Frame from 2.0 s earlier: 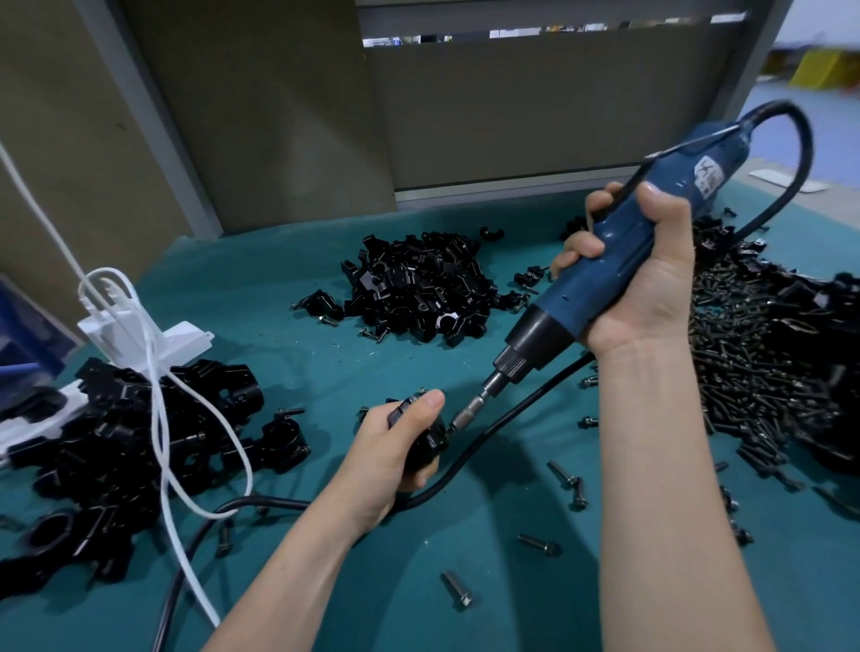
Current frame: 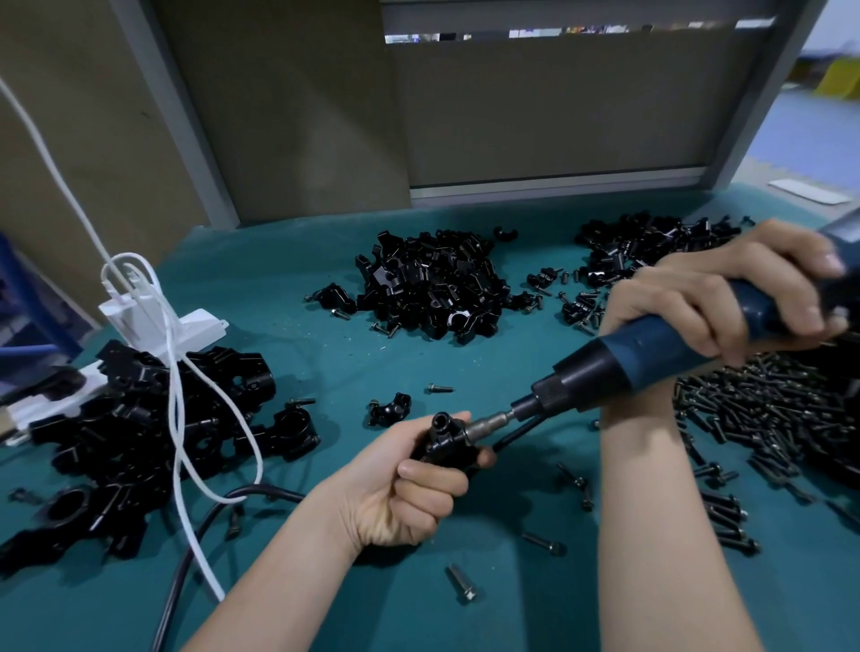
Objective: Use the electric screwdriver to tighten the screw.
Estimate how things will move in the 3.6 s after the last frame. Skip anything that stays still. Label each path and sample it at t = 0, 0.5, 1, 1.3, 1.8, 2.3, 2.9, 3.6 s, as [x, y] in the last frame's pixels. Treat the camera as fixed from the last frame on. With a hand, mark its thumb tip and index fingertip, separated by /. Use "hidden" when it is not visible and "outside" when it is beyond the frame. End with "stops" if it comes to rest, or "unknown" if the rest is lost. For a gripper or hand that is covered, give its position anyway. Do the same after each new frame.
blue electric screwdriver: hidden hidden [690, 262] [639, 233] [597, 240] [590, 251] [587, 268] [583, 261]
black plastic clamp with screws: hidden hidden [421, 403] [403, 412] [398, 416] [400, 420] stops

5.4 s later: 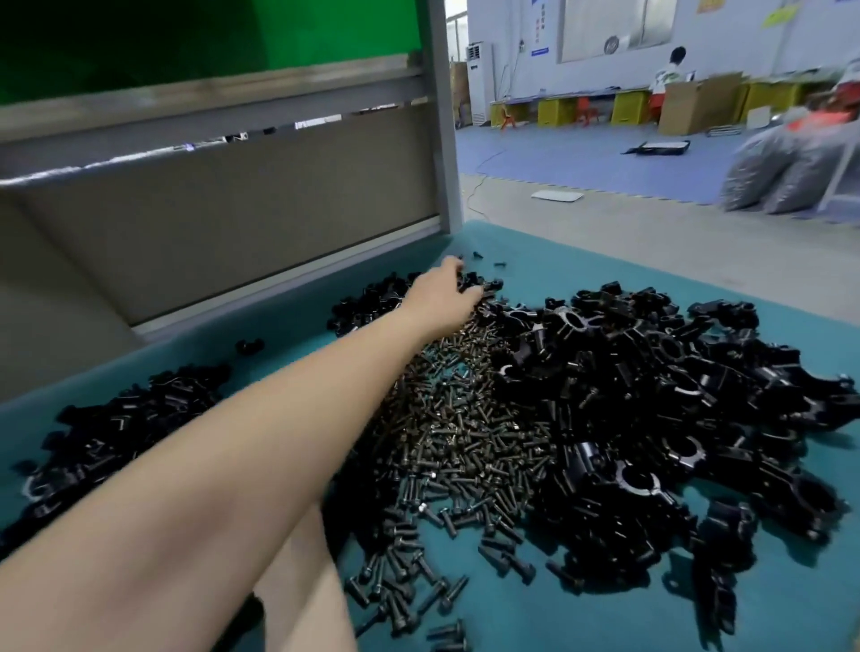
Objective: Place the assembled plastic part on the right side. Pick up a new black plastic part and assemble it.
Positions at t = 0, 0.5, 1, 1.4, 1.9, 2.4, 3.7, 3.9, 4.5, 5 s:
blue electric screwdriver: hidden hidden [251, 492] [234, 524] [222, 525] [176, 555] stops
black plastic clamp half: hidden hidden [245, 309] [112, 396] [148, 424] [208, 470] [210, 636] [189, 642] outside outside
black plastic clamp half: hidden hidden hidden hidden [195, 421] [83, 596] [154, 644] outside outside outside
left hand: [479, 284]/[460, 261] [369, 339]/[359, 336] [252, 329]/[245, 315] [133, 403]/[136, 392] [205, 426]/[197, 413] [134, 541]/[114, 549] outside/[146, 595] outside/[135, 608] outside/[138, 632] outside/[194, 613]

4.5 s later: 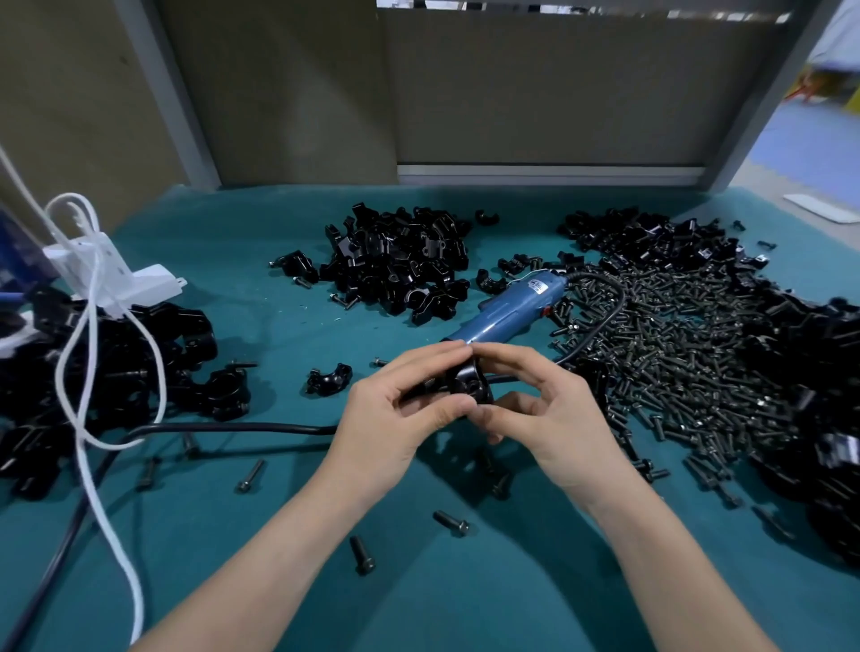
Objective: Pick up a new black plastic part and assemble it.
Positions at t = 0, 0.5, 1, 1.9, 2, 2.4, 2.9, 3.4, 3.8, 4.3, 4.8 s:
black plastic clamp half: [470, 383] [475, 401] [490, 400] [484, 395] [486, 396] [484, 395] [493, 396] [495, 396] stops
black plastic clamp half: [441, 387] [458, 409] [450, 419] [469, 410] [471, 411] [471, 408] [479, 411] [487, 412] stops
left hand: [470, 404]/[473, 353] [487, 429]/[489, 367] [472, 422]/[496, 363] [485, 431]/[482, 403] [482, 431]/[479, 398] [480, 426]/[477, 396] [484, 434]/[486, 390] [488, 435]/[497, 386] [490, 434]/[498, 397] [487, 430]/[489, 401] [489, 431]/[492, 402]
right hand: [466, 415]/[467, 351] [481, 418]/[475, 369] [466, 418]/[481, 380] [485, 413]/[466, 377] [487, 415]/[468, 376] [484, 419]/[467, 372] [489, 429]/[491, 391] [494, 432]/[492, 391] [552, 381]/[550, 369] [660, 378]/[663, 371] [656, 323]/[639, 322]

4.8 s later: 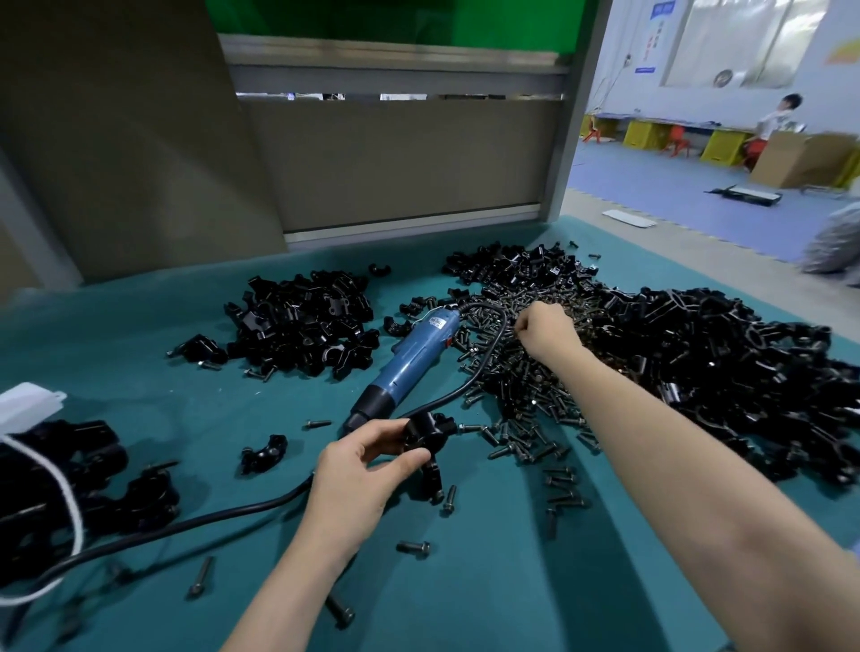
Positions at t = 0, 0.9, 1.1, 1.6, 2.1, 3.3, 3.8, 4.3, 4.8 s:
metal screw: hidden [438, 379] hidden hidden hidden [412, 435] [413, 437] [415, 433] [420, 434]
metal screw: hidden hidden hidden hidden hidden [492, 322] [473, 365] [450, 416] hidden
right hand: [534, 332]/[522, 334] [415, 397]/[408, 404] [401, 416]/[400, 410] [383, 442]/[406, 426] [372, 443]/[411, 425] [487, 315]/[485, 318] [421, 406]/[443, 413] [421, 398]/[441, 417] [430, 407]/[443, 420]

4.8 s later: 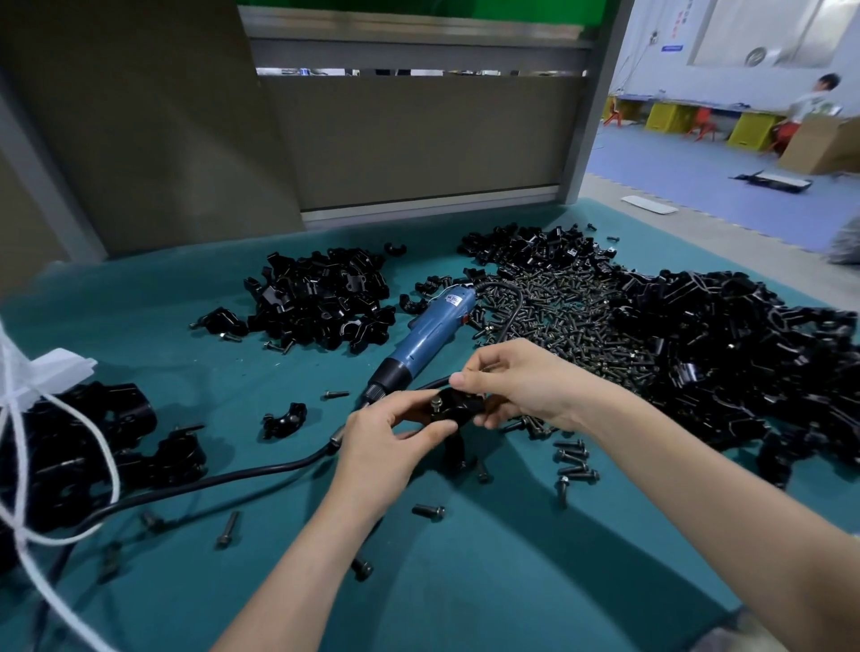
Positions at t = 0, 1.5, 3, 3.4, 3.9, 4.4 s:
black plastic clamp half: [457, 401] [453, 389] [452, 398] [459, 400] [443, 396] [437, 386]
black plastic clamp half: [454, 415] [454, 409] [453, 418] [457, 416] [440, 412] [423, 410]
left hand: [450, 423]/[443, 391] [454, 422]/[445, 399] [450, 423]/[450, 394] [455, 421]/[448, 390] [446, 416]/[443, 383] [457, 400]/[441, 364]
right hand: [447, 378]/[459, 392] [443, 367]/[453, 376] [453, 410]/[452, 400] [420, 317]/[441, 327] [443, 391]/[436, 399] [444, 393]/[427, 386]

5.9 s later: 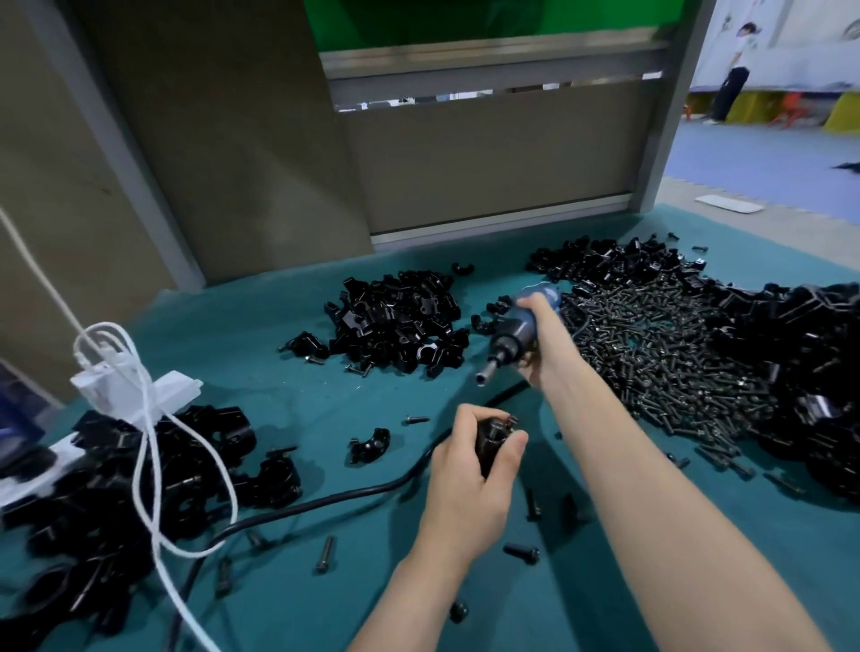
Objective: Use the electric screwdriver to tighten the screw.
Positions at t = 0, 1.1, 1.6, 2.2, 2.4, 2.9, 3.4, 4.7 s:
blue electric screwdriver: [521, 323] [575, 278] [573, 278] [571, 279] [573, 277] [565, 279] [562, 279] [598, 266]
black plastic clamp half: [496, 433] [456, 434] [454, 437] [452, 438] [451, 439] [450, 440] [450, 441] [468, 454]
black plastic clamp half: [488, 454] [453, 449] [453, 453] [447, 451] [448, 452] [447, 453] [447, 454] [458, 468]
metal screw: [494, 429] hidden hidden hidden hidden hidden hidden [445, 430]
metal screw: [512, 422] [464, 427] [463, 432] [458, 432] [457, 433] [455, 434] [456, 434] [483, 442]
left hand: [523, 439]/[510, 430] [479, 434]/[463, 447] stops
right hand: [509, 303]/[512, 318] [569, 228]/[574, 241] [565, 232]/[572, 245] [567, 233]/[570, 241] [569, 232]/[569, 237] [563, 233]/[561, 238] [562, 237]/[557, 240] [616, 224]/[583, 224]

